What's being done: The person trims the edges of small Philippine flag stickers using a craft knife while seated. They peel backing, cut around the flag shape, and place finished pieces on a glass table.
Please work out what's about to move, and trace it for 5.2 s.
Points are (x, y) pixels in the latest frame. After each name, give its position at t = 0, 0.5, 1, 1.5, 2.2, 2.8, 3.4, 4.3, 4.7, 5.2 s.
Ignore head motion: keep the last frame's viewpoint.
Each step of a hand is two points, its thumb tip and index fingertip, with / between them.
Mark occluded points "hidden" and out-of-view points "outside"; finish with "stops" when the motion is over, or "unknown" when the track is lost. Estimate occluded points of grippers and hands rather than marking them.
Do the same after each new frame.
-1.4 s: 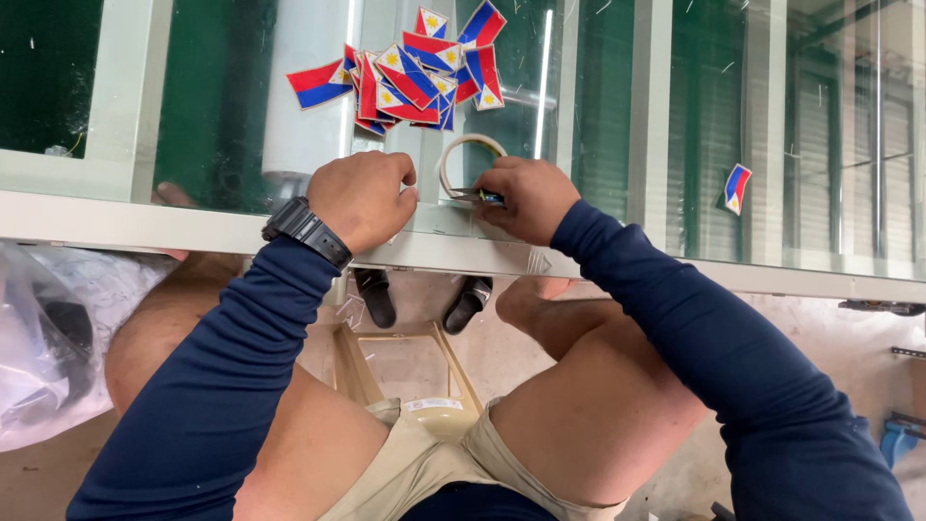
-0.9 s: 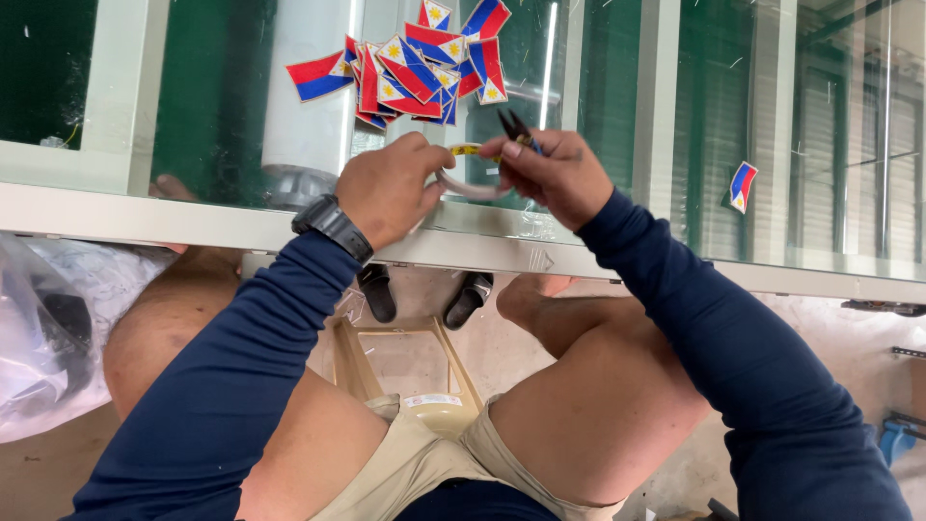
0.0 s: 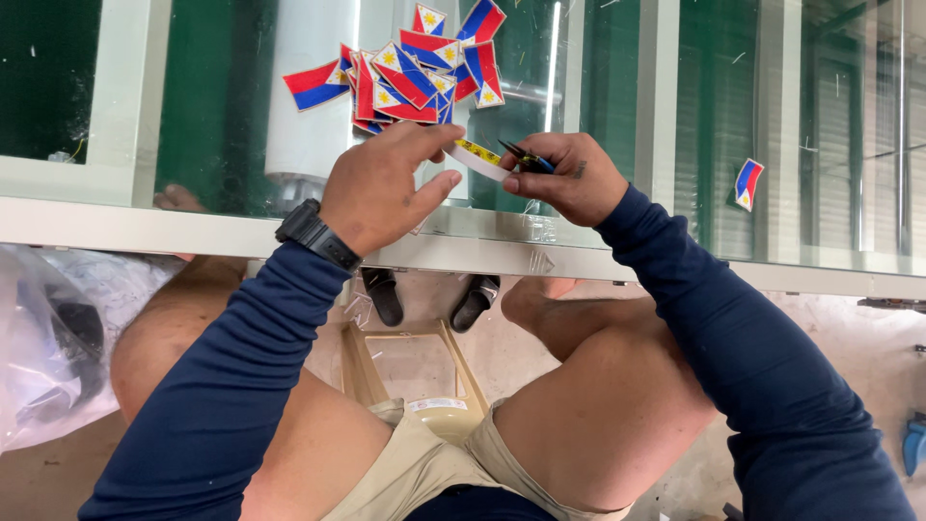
white tape roll with yellow core: (479, 159) (480, 171) (481, 179) (464, 190) (453, 196) stops
small thread snips with blue handle: (527, 159) (529, 174) (523, 186) (457, 192) (434, 195) (432, 197) (477, 167) (499, 248) (491, 280) (485, 286)
Philippine flag patch with white backing: hidden hidden hidden hidden hidden hidden (395, 236) (444, 217) (444, 223) (444, 228)
left hand: (455, 176)/(457, 133) (442, 174)/(441, 164) (443, 191)/(429, 185) (428, 204)/(421, 198) (425, 205)/(418, 199) (425, 206)/(415, 199) (430, 194)/(422, 191) (431, 214)/(465, 175) (448, 223)/(471, 180) (459, 232)/(476, 184)
right hand: (507, 187)/(505, 175) (515, 200)/(507, 183) (508, 215)/(500, 194) (469, 207)/(479, 190) (451, 197)/(465, 195) (446, 201)/(464, 197) (460, 195)/(456, 168) (489, 194)/(481, 188) (484, 221)/(467, 216) (485, 222)/(464, 222)

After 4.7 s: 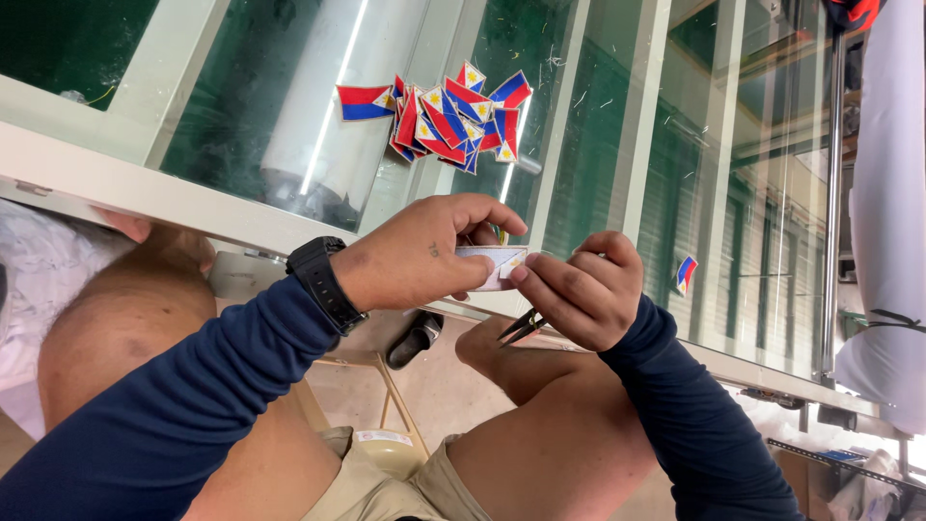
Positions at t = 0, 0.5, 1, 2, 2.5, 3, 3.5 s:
small thread snips with blue handle: (524, 326) (519, 330) (511, 325) (549, 226) (524, 232) (543, 221) (529, 229)
Philippine flag patch with white backing: (489, 268) (489, 272) (490, 272) (489, 242) (485, 240) (493, 234) (493, 235)
left hand: (498, 268)/(517, 235) (507, 278)/(520, 240) (503, 275)/(517, 239) (497, 243)/(500, 199) (503, 255)/(485, 247) (507, 246)/(492, 243) (512, 240)/(500, 236)
right hand: (522, 273)/(518, 267) (525, 274)/(515, 271) (511, 312)/(514, 272) (521, 235)/(512, 245) (511, 243)/(512, 244) (528, 236)/(517, 238) (518, 243)/(514, 240)

